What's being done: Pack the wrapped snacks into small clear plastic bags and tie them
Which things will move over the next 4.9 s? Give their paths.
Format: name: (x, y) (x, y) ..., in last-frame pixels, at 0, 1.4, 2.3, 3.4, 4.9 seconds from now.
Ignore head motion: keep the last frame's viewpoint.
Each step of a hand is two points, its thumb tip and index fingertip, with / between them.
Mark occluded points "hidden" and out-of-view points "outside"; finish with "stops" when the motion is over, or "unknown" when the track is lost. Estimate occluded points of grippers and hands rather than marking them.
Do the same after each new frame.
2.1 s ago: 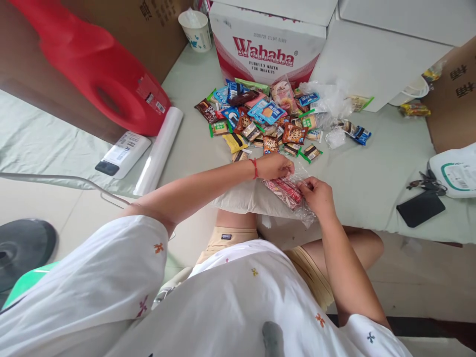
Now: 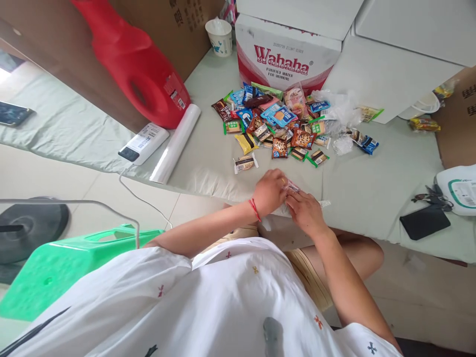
red snack packet wrapped in clear plastic: (290, 188) (282, 187) (287, 186) (292, 200) (302, 184)
left hand: (284, 186)/(285, 187) (256, 164)/(253, 164) (284, 199)/(288, 185) (292, 214)/(302, 194) (310, 189)/(308, 175)
right hand: (290, 203)/(282, 201) (290, 203)/(284, 205) (289, 203)/(281, 197) (300, 199)/(294, 195) (311, 201)/(313, 188)

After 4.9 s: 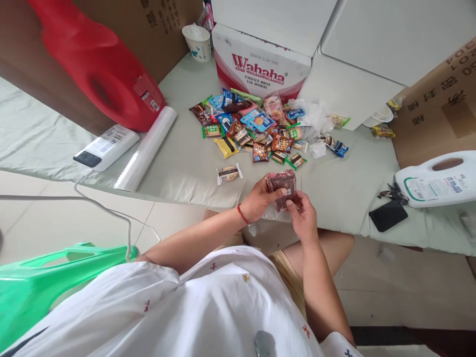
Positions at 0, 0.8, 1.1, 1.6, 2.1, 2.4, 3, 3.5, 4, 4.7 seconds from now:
red snack packet wrapped in clear plastic: (282, 186) (283, 202) (277, 203) (298, 214) (414, 128) (389, 124) stops
clear plastic sheet: (318, 118) (318, 118) (318, 118) (318, 118) (318, 118) (318, 118) (309, 151) (279, 171) (290, 177) (285, 165)
small crumpled clear plastic piece: hidden hidden hidden hidden hidden hidden hidden (302, 179) (368, 126) (337, 113)
left hand: (287, 190)/(286, 177) (271, 182)/(285, 185) (260, 182)/(284, 171) (287, 189)/(292, 184) (241, 187)/(243, 186) (241, 188)/(243, 190) (269, 185)/(267, 183) (276, 169)/(269, 169) (279, 175)/(279, 171) (280, 159)/(274, 162)
right hand: (290, 201)/(292, 190) (287, 211)/(288, 208) (281, 212)/(282, 207) (300, 223)/(299, 220) (423, 122)/(420, 137) (341, 130)/(344, 127) (313, 161)/(316, 161) (312, 182)/(314, 181) (343, 127)/(341, 134) (302, 157)/(305, 150)

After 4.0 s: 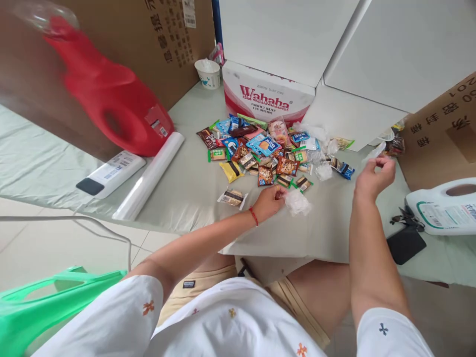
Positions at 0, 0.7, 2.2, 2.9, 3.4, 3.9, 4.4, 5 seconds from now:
clear plastic sheet: (297, 202) (292, 190) (300, 208) (287, 207) (306, 212) (302, 209) (302, 217) (297, 215)
small crumpled clear plastic piece: (376, 152) (343, 137) stops
left hand: (285, 201)/(286, 196) (287, 185)/(281, 187) (297, 207)/(296, 199) (290, 186)/(283, 190) (291, 204)/(290, 192) (308, 208)/(302, 208) (300, 208)/(296, 211) (292, 205)/(285, 207)
right hand: (351, 154)/(349, 160) (310, 183)/(312, 175) (308, 211)/(310, 216) (302, 212)/(305, 207) (331, 192)/(337, 196) (342, 200)/(329, 202) (308, 213)/(308, 215) (312, 212)/(312, 215)

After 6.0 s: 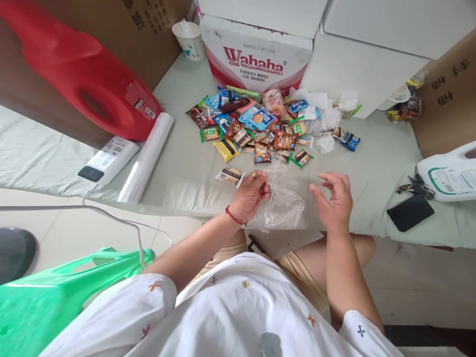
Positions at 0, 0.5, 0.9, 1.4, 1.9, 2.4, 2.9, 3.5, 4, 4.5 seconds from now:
clear plastic sheet: (285, 201) (283, 187) (283, 183) (288, 185) (296, 183) (310, 182) (304, 201) (292, 197) stops
dark brown snack packet: (234, 105) (234, 105) (234, 105) (234, 105) (234, 105) (234, 105) (234, 105) (234, 105) (234, 105) (253, 80)
left hand: (272, 172)/(264, 182) (257, 174)/(248, 180) (253, 169)/(242, 171) (265, 161)/(263, 191) (260, 203)/(251, 204) (277, 198)/(296, 186) (250, 203)/(251, 209) (269, 198)/(270, 178) stops
right hand: (308, 187)/(314, 176) (318, 165)/(315, 171) (316, 175)/(317, 179) (319, 177)/(316, 178) (336, 169)/(336, 170) (313, 196)/(303, 175) (328, 234)/(318, 232) (326, 238)/(315, 235) (254, 111)/(252, 106) (256, 94)/(250, 81)

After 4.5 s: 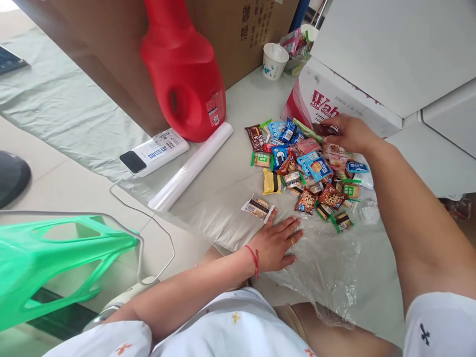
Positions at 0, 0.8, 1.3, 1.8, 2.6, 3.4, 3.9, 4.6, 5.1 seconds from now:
clear plastic sheet: (327, 268) (327, 268) (327, 268) (327, 268) (331, 272) (338, 278) (329, 280) (319, 251) (330, 257)
dark brown snack packet: (326, 129) (306, 142) (298, 136) hidden hidden hidden hidden hidden hidden
pink and maroon snack packet: (307, 146) (307, 146) (301, 144) (361, 223) (315, 251) (315, 251) (318, 261) (311, 248) (325, 252)
left hand: (298, 260)/(305, 233) (298, 257)/(303, 234) (298, 256)/(303, 234) (300, 260)/(304, 230) (303, 228)/(301, 202) (347, 229)/(348, 221) (325, 261)/(328, 260) (322, 232)/(309, 210) (339, 277)/(336, 263)
right hand: (322, 141)/(321, 126) (306, 155)/(299, 132) (303, 147)/(296, 128) (359, 236)/(357, 223) (271, 283)/(282, 257) (338, 297)/(333, 290) (348, 264)/(349, 270) (313, 269)/(306, 256) (313, 270)/(309, 253)

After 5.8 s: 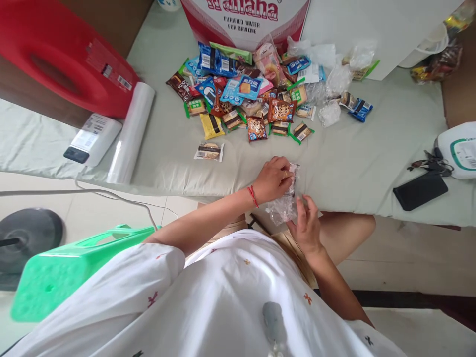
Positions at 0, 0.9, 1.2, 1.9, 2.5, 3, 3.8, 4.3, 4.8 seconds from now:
clear plastic sheet: (283, 204) (289, 186) (290, 185) (293, 172) (287, 185) (468, 92) (436, 59) stops
pink and maroon snack packet: (289, 182) (288, 189) (290, 189) (295, 173) (288, 187) (468, 92) (436, 59) stops
folded clear plastic sheet: (298, 48) (298, 48) (298, 48) (298, 48) (298, 48) (298, 48) (295, 38) (257, 149) (280, 182)
left hand: (291, 178)/(292, 182) (289, 177)/(286, 174) (283, 174)/(289, 175) (275, 152)/(286, 154) (295, 176)/(289, 163) (239, 178)/(240, 174) (231, 181)/(239, 179) (267, 157)/(266, 160) (261, 167)/(260, 176)
right hand: (289, 215)/(296, 199) (291, 176)/(297, 174) (298, 176)/(301, 172) (290, 182)/(285, 182) (294, 195)/(289, 195) outside (302, 44)/(302, 39) (269, 150)/(281, 153) (304, 175)/(310, 177)

